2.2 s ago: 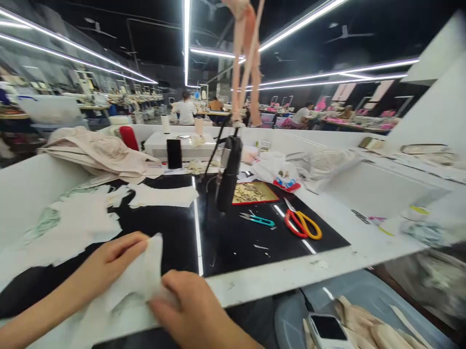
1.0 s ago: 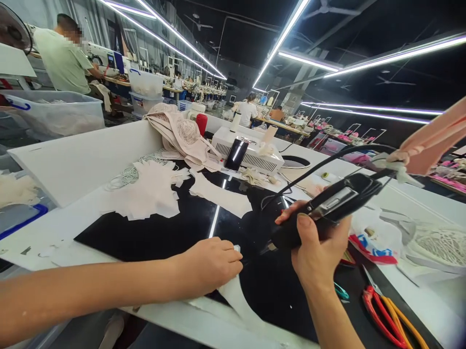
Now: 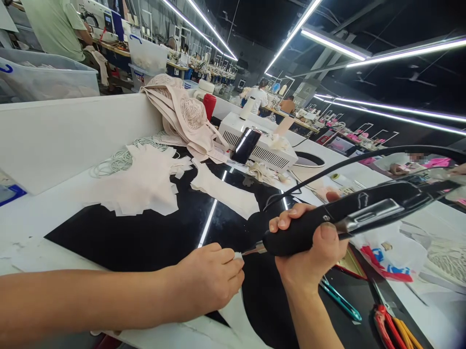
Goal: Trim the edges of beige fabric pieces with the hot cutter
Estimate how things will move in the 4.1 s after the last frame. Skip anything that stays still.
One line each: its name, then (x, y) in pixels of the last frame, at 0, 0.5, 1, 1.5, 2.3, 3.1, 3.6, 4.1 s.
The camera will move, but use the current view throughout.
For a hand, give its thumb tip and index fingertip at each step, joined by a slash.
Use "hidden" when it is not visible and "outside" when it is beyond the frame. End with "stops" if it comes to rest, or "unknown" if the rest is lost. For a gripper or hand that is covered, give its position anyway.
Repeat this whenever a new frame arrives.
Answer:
black hot cutter: (339, 219) (336, 221) (335, 219) (339, 222) (337, 223) (340, 224) (359, 225) (438, 301)
beige fabric piece: (232, 310) (228, 310) (226, 309) (226, 309) (227, 308) (227, 307) (225, 297) (208, 241)
left hand: (236, 277)/(238, 278) (236, 288)/(234, 279) (234, 283)/(238, 276) (236, 280)/(239, 275) (233, 276)/(239, 275) (233, 273)/(238, 274) (228, 269)/(235, 267) (236, 271)/(236, 279)
right hand: (320, 216)/(327, 192) (313, 219)/(321, 197) (316, 217)/(320, 201) (312, 221)/(319, 207) (307, 221)/(318, 209) (310, 223)/(317, 206) (329, 222)/(334, 204) (398, 297)/(390, 259)

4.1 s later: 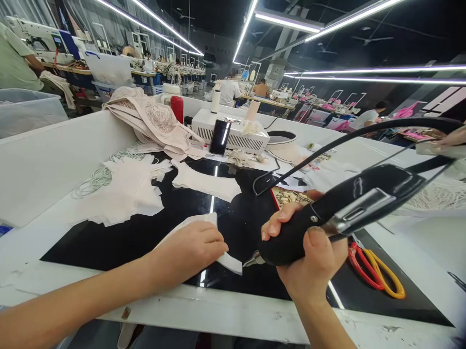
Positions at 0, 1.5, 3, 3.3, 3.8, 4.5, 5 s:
black hot cutter: (333, 215) (317, 218) (319, 225) (318, 225) (320, 226) (306, 204) (297, 204)
beige fabric piece: (194, 229) (183, 238) (182, 237) (182, 234) (187, 230) stops
left hand: (221, 246)/(224, 253) (234, 262)/(228, 271) (232, 261)/(232, 268) (225, 259)/(225, 267) (223, 257)/(223, 263) stops
right hand: (305, 219)/(309, 197) (287, 221)/(296, 212) (289, 228)/(295, 218) (287, 228)/(295, 217) (289, 230)/(298, 206) (278, 207)/(291, 189) (269, 208)/(280, 191)

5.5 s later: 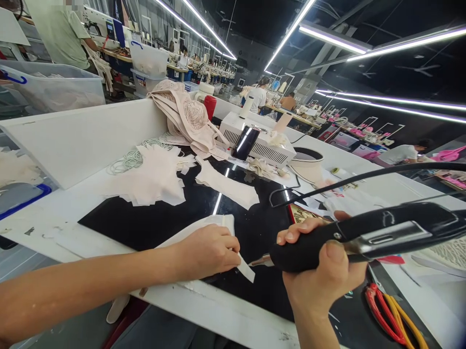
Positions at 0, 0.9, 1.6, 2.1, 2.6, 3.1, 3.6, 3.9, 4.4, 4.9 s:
black hot cutter: (357, 238) (344, 239) (355, 243) (369, 250) (367, 253) (360, 242) (365, 236) (362, 240) (340, 227) (317, 218)
beige fabric piece: (204, 226) (203, 226) (204, 224) (204, 225) (203, 225) (219, 239) (217, 276) (216, 273) (208, 271) (206, 270)
left hand: (235, 258)/(230, 265) (236, 261)/(235, 266) (238, 262)/(235, 265) (237, 261)/(234, 265) (237, 260)/(233, 265) (221, 239)/(225, 244) (230, 259)/(233, 259) (243, 282)/(254, 261) (240, 276)/(241, 253) (234, 271)/(242, 252)
right hand: (322, 233)/(337, 216) (309, 234)/(324, 216) (320, 239)/(332, 220) (325, 243)/(339, 223) (328, 246)/(342, 230) (328, 230)/(341, 222) (336, 228)/(341, 224) (331, 230)/(339, 227) (314, 220)/(323, 215) (290, 214)/(298, 210)

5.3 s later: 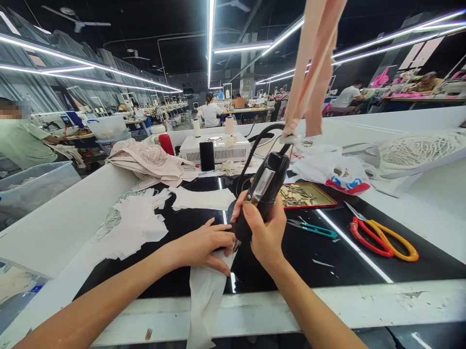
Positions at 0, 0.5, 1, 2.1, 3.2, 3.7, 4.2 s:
black hot cutter: (261, 196) (264, 195) (261, 200) (257, 210) (262, 203) (276, 204) (254, 209)
left hand: (234, 277)/(226, 260) (235, 281)/(223, 261) (233, 281)/(224, 261) (225, 288)/(230, 261) (204, 259)/(216, 261) (217, 247)/(220, 250) (209, 253)/(215, 260)
right hand: (240, 201)/(247, 197) (242, 199)/(251, 197) (240, 206)/(247, 203) (236, 218)/(242, 208) (236, 211)/(246, 196) (247, 216)/(256, 200) (235, 211)/(249, 195)

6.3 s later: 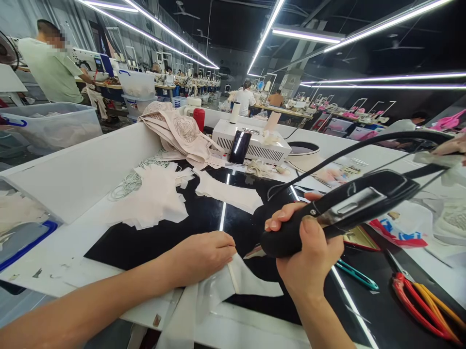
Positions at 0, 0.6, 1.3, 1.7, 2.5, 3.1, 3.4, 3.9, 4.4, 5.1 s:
black hot cutter: (335, 213) (326, 219) (369, 234) (396, 258) (408, 258) (360, 241) (344, 236) (330, 229) (340, 218) (381, 209)
beige fabric piece: hidden (212, 296) (214, 297) (228, 297) (227, 285) (224, 281) (223, 281) (224, 277) (226, 293) (226, 241)
right hand: (297, 213)/(305, 199) (292, 215)/(300, 202) (323, 229)/(330, 213) (341, 249)/(348, 235) (355, 253)/(352, 234) (317, 236)/(322, 221) (307, 233)/(313, 217) (295, 226)/(304, 211) (309, 219)/(318, 207) (221, 258)/(217, 249)

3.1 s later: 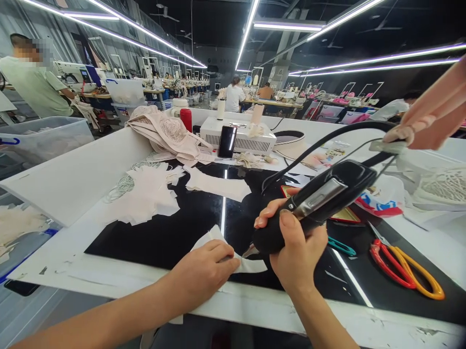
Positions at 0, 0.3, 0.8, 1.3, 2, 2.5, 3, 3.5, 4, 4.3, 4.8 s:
black hot cutter: (313, 206) (302, 204) (292, 200) (301, 190) (336, 179) stops
beige fabric piece: (210, 258) (209, 258) (210, 255) (213, 268) (208, 223) (214, 182) (215, 186) stops
beige fabric piece: hidden hidden hidden hidden hidden hidden hidden (145, 195) (145, 195) (142, 199) (165, 224)
left hand: (229, 266)/(240, 267) (228, 265)/(239, 266) (228, 265)/(239, 265) (224, 245)/(232, 246) (211, 194)/(213, 195) (199, 163)/(197, 163) (199, 178)/(200, 180) unknown
right hand: (278, 206)/(286, 195) (270, 205)/(280, 192) (262, 201)/(273, 189) (274, 193)/(285, 184) (209, 241)/(207, 235) (231, 176)/(233, 178) (229, 183)/(232, 178) (209, 212)/(207, 207) (209, 219)/(201, 214) (209, 221)/(198, 218) (197, 210)/(186, 217)

